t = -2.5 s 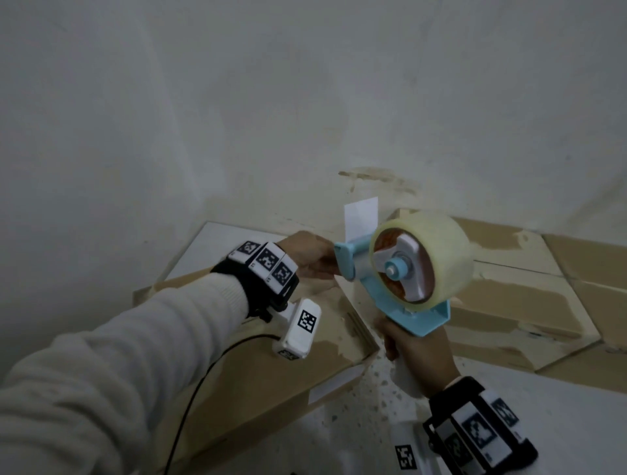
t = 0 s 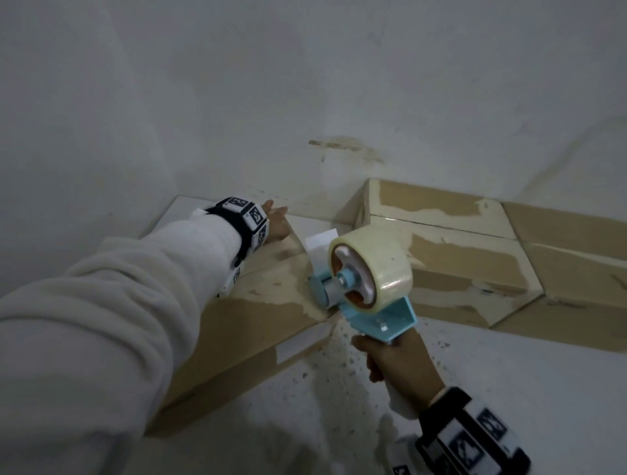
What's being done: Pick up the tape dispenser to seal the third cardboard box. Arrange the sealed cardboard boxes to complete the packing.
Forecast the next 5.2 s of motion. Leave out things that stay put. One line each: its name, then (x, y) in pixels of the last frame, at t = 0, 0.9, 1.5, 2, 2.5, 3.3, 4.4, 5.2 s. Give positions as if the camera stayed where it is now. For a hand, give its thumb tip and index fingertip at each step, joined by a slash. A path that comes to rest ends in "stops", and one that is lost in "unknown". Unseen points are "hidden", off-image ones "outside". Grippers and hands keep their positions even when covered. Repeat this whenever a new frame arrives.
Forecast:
light blue tape dispenser with tape roll: (364, 284) (361, 272) (405, 314) (386, 313) (377, 299) (384, 293) (376, 299) (380, 336)
cardboard box with white label: (250, 328) (210, 290) (211, 283) (209, 282) (212, 286) (212, 289) (202, 303) (205, 305)
left hand: (280, 234)/(281, 221) (322, 319)/(319, 255) (313, 297)/(311, 239) (326, 275)/(308, 239) (319, 276)/(308, 245) (324, 278)/(307, 246) (319, 277)/(302, 246) (332, 280)/(306, 248)
right hand: (356, 342)/(361, 337) (352, 327)/(360, 325) (396, 371)/(402, 363) (379, 370)/(386, 366) (364, 358)/(381, 359) (370, 358)/(385, 353) (378, 350)/(381, 351) (397, 372)/(396, 360)

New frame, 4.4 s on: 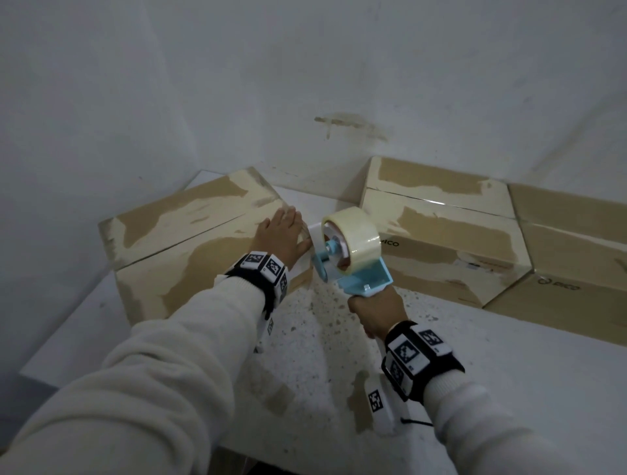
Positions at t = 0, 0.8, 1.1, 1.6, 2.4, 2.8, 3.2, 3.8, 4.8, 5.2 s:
light blue tape dispenser with tape roll: (350, 253) (359, 294) (345, 348) (353, 358) (373, 359) stops
cardboard box with white label: (204, 250) (206, 251) (221, 245) (251, 241) (249, 242) (243, 239) (237, 246) (245, 243) stops
left hand: (309, 238)/(297, 211) (319, 241)/(300, 212) (325, 261)/(311, 221) (342, 280)/(336, 238) (212, 262)/(183, 241) (204, 258)/(165, 234) (178, 244)/(163, 228) (182, 209)/(174, 205) (182, 182)/(191, 176) (177, 186)/(171, 199)
right hand: (354, 304)/(355, 303) (374, 330)/(377, 321) (383, 356)/(377, 334) (398, 350)/(377, 324) (316, 252)/(331, 231) (319, 248)/(330, 229) (327, 241)/(327, 228) (319, 209)/(317, 196) (317, 183)/(308, 178) (318, 185)/(319, 181)

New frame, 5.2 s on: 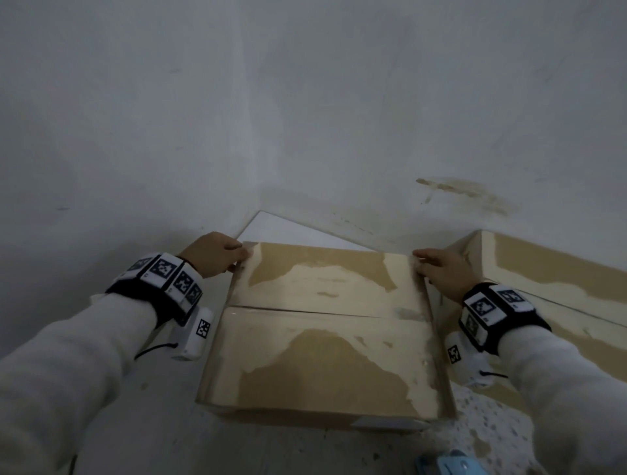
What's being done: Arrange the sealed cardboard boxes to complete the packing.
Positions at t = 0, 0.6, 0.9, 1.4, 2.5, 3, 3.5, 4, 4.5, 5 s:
cardboard box with white label: (327, 331) (328, 331) (326, 333) (328, 340) (331, 322) (331, 321) (332, 325) (333, 324) (332, 320) (333, 317)
left hand: (249, 251)/(241, 267) (252, 259)/(248, 261) (254, 282)/(255, 265) (257, 326)/(248, 290) (230, 330)/(223, 308) (212, 349)/(218, 341) (214, 350)/(213, 352) (220, 339)/(227, 339) (224, 338)/(201, 321) (224, 338)/(210, 318)
right hand: (417, 264)/(414, 254) (416, 269)/(420, 282) (415, 287)/(415, 298) (420, 330)/(416, 311) (416, 370)/(428, 330) (430, 385)/(433, 361) (437, 386)/(445, 393) (439, 384)/(442, 383) (433, 383)/(440, 362) (424, 377)/(429, 356)

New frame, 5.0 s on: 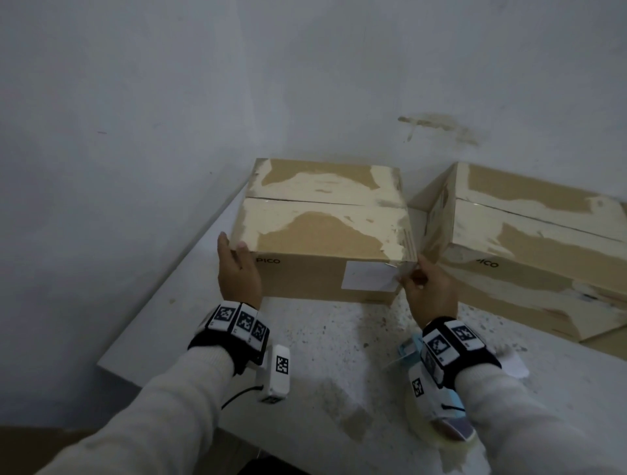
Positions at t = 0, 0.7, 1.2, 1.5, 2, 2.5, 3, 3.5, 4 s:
cardboard box with white label: (325, 228) (325, 224) (332, 241) (330, 239) (326, 238) (329, 240) (327, 238) (366, 203) (367, 193)
left hand: (237, 244)/(224, 234) (252, 225)/(238, 204) (267, 227)/(253, 199) (307, 225)/(280, 197) (317, 238)/(292, 205) (301, 232)/(261, 201) (335, 293)/(316, 226) (352, 243)/(355, 188) (355, 232)/(358, 181)
right hand: (402, 275)/(407, 260) (397, 239)/(408, 230) (409, 239)/(415, 222) (377, 231)/(390, 203) (335, 237)/(350, 210) (368, 237)/(390, 211) (346, 300)/(365, 227) (371, 249)/(394, 197) (373, 238)/(396, 188)

